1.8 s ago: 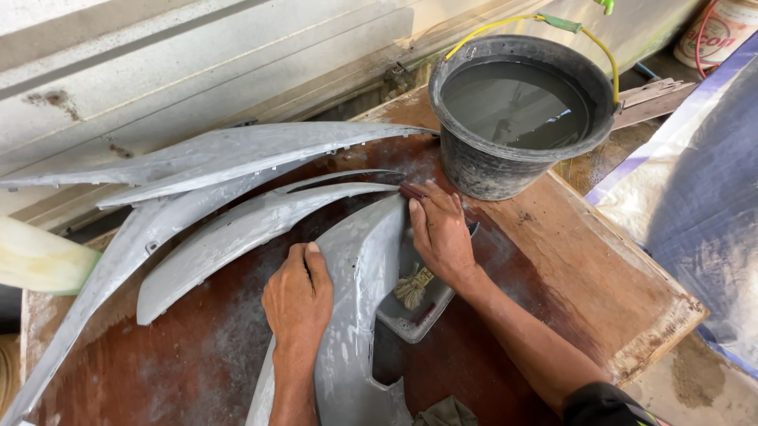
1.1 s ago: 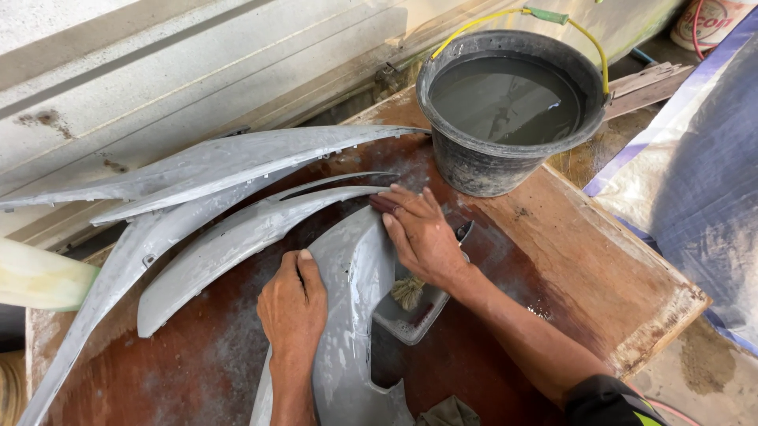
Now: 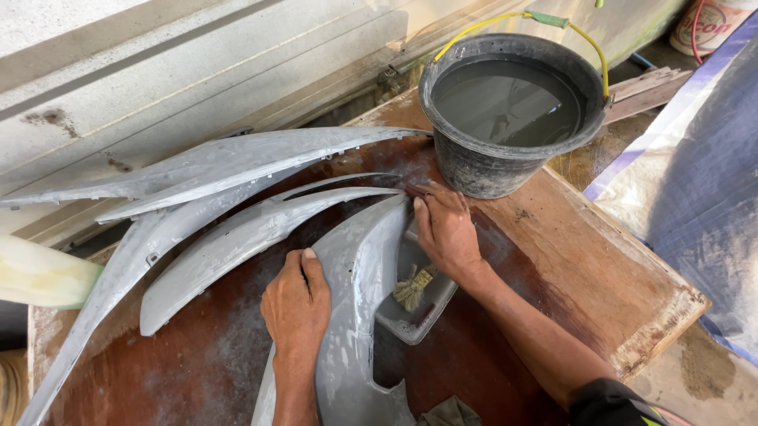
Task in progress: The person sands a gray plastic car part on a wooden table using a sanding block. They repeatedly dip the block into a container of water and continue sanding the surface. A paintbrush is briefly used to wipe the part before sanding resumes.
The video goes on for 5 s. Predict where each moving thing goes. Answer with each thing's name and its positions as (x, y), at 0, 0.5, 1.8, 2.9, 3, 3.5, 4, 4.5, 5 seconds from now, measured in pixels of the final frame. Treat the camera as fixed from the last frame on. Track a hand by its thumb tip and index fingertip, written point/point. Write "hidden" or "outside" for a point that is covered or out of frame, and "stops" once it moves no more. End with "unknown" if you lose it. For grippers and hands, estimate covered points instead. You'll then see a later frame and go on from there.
dark red sanding block: (416, 191) (396, 200) (364, 246) (349, 231) (328, 264) (327, 251) (327, 243) (322, 237) (317, 235)
wide curved gray plastic panel: (346, 315) (345, 315) (337, 339) (328, 354) (327, 355) (324, 357) (325, 354) stops
left hand: (308, 256)/(311, 265) (307, 256)/(312, 273) (303, 254)/(313, 265) (292, 256)/(301, 257) (288, 253)/(296, 256) (287, 253)/(294, 248) stops
right hand: (418, 206)/(414, 194) (399, 218)/(390, 205) (370, 265)/(352, 243) (354, 244)/(341, 231) (330, 280)/(321, 264) (326, 262)/(324, 252) (329, 253)/(328, 249) (324, 247)/(327, 251) (320, 246)/(332, 252)

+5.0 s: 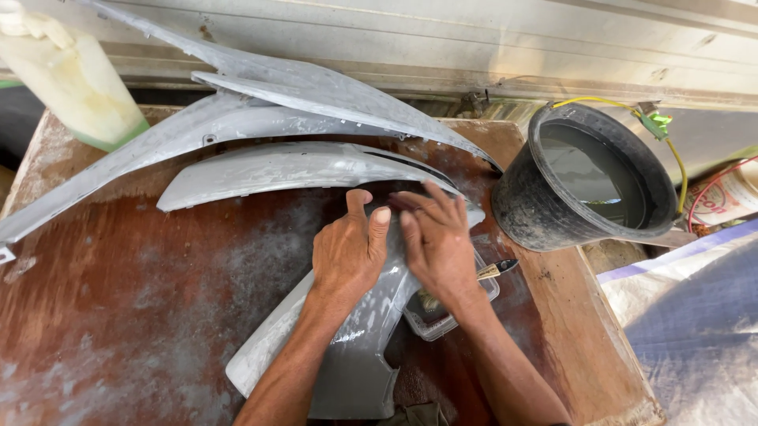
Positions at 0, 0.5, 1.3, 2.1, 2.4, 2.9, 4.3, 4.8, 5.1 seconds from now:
dark red sanding block: (400, 204) (437, 205) (475, 218) (429, 253) (419, 253) (458, 231) (482, 224) (468, 227) (445, 242)
wide curved gray plastic panel: (362, 311) (369, 309) (393, 284) stops
left hand: (382, 210)/(369, 202) (383, 209)/(373, 205) (387, 205)/(384, 205) (400, 216)/(388, 198) stops
right hand: (402, 214)/(402, 226) (435, 220)/(426, 205) (465, 238)/(467, 212) (429, 300)/(423, 244) (419, 308)/(410, 246) (450, 274)/(444, 233) (459, 245)/(474, 226) (453, 262)/(458, 227) (439, 290)/(437, 233)

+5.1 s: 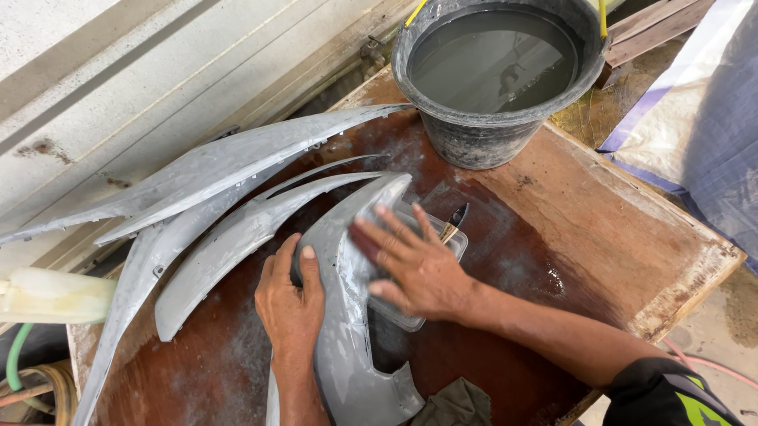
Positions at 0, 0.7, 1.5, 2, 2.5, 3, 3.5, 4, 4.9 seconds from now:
dark red sanding block: (365, 241) (371, 219) (386, 204) (391, 197) (365, 264) (362, 286) (368, 306) (361, 334) (351, 362)
wide curved gray plastic panel: (338, 306) (338, 309) (338, 308) (337, 307) (336, 306) (335, 311) (329, 327) (317, 347) (319, 353)
left hand: (307, 251)/(293, 239) (308, 251)/(294, 239) (308, 251)/(293, 240) (306, 252)/(292, 240) (305, 252)/(293, 238) (303, 252)/(298, 240) (306, 253)/(298, 242) (296, 257)/(283, 246) (281, 256)/(282, 261)
right hand: (378, 292)/(358, 235) (375, 267)/(368, 222) (379, 247)/(381, 199) (378, 240)/(395, 215) (378, 320)/(361, 263) (382, 326)/(354, 284) (383, 343)/(358, 305) (383, 366)/(348, 332) (368, 380)/(342, 366)

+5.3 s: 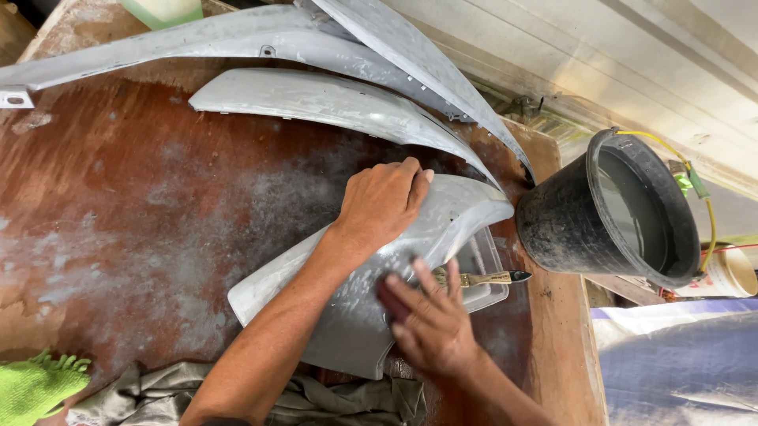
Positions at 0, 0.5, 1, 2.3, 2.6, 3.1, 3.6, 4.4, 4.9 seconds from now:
dark red sanding block: (393, 297) (394, 297) (397, 296) (433, 228) (412, 253) (419, 235) (425, 219) (376, 235) (377, 236)
left hand: (426, 172)/(406, 193) (417, 168)/(393, 195) (416, 153)/(384, 207) (399, 135)/(402, 198) (398, 141)/(408, 189) (392, 134)/(409, 187) (385, 131)/(414, 178) (382, 129)/(414, 176) (384, 127)/(418, 172)
right hand: (394, 318)/(384, 300) (395, 316)/(386, 295) (399, 317)/(388, 295) (428, 250)/(423, 226) (410, 269)/(398, 263) (412, 250)/(410, 238) (421, 237)/(417, 224) (372, 249)/(367, 238) (376, 253)/(374, 242)

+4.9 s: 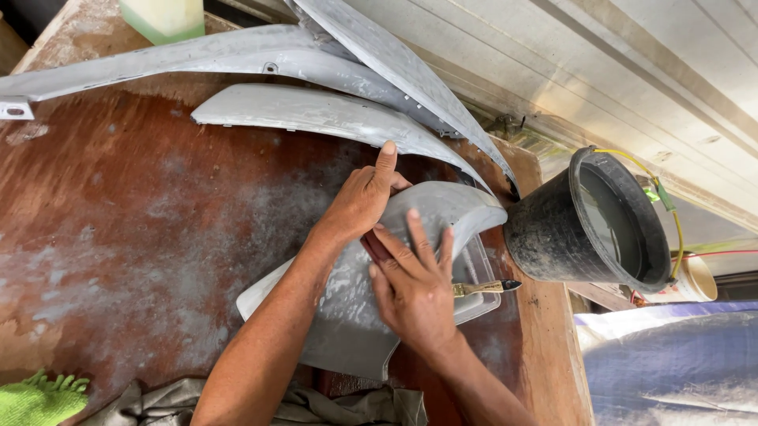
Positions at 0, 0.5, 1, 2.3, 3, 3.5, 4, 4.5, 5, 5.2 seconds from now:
dark red sanding block: (375, 246) (395, 231) (452, 199) (471, 187) (511, 191) (487, 193) (507, 205) (485, 206) (489, 210) (518, 215)
wide curved gray plastic panel: (362, 278) (364, 278) (368, 277) (370, 276) (384, 271) (392, 271) (398, 267) (400, 266) stops
left hand: (388, 143)/(414, 186) (390, 144)/(415, 188) (393, 148)/(415, 189) (396, 150)/(414, 188) (403, 149)/(422, 191) (407, 153)/(423, 194) stops
right hand: (375, 262)/(372, 252) (395, 247)/(391, 237) (453, 208)/(437, 209) (470, 196)/(459, 200) (516, 193)/(496, 198) (486, 200)/(474, 213) (509, 208)/(499, 216) (484, 220)/(473, 226) (490, 220)/(471, 230) (518, 222)/(504, 231)

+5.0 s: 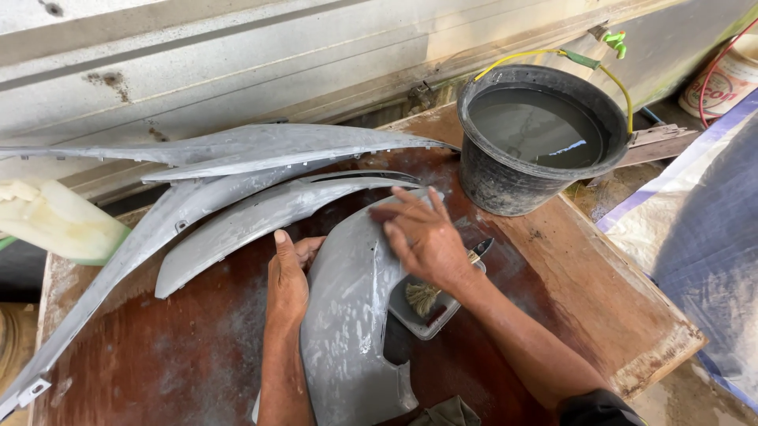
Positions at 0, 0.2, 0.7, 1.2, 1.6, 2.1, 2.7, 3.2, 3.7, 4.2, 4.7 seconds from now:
dark red sanding block: (383, 214) (423, 189) (426, 189) (425, 192) (433, 188) (453, 186) (444, 190) (436, 191) (437, 194) (426, 198) (415, 202)
right hand: (386, 224)/(386, 239) (426, 195)/(425, 208) (427, 200)/(423, 211) (423, 200)/(422, 208) (438, 190)/(437, 206) (454, 189)/(450, 204) (447, 192)/(446, 205) (434, 208)/(432, 200) (435, 210)/(434, 203) (424, 214)/(419, 217) (411, 218)/(409, 224)

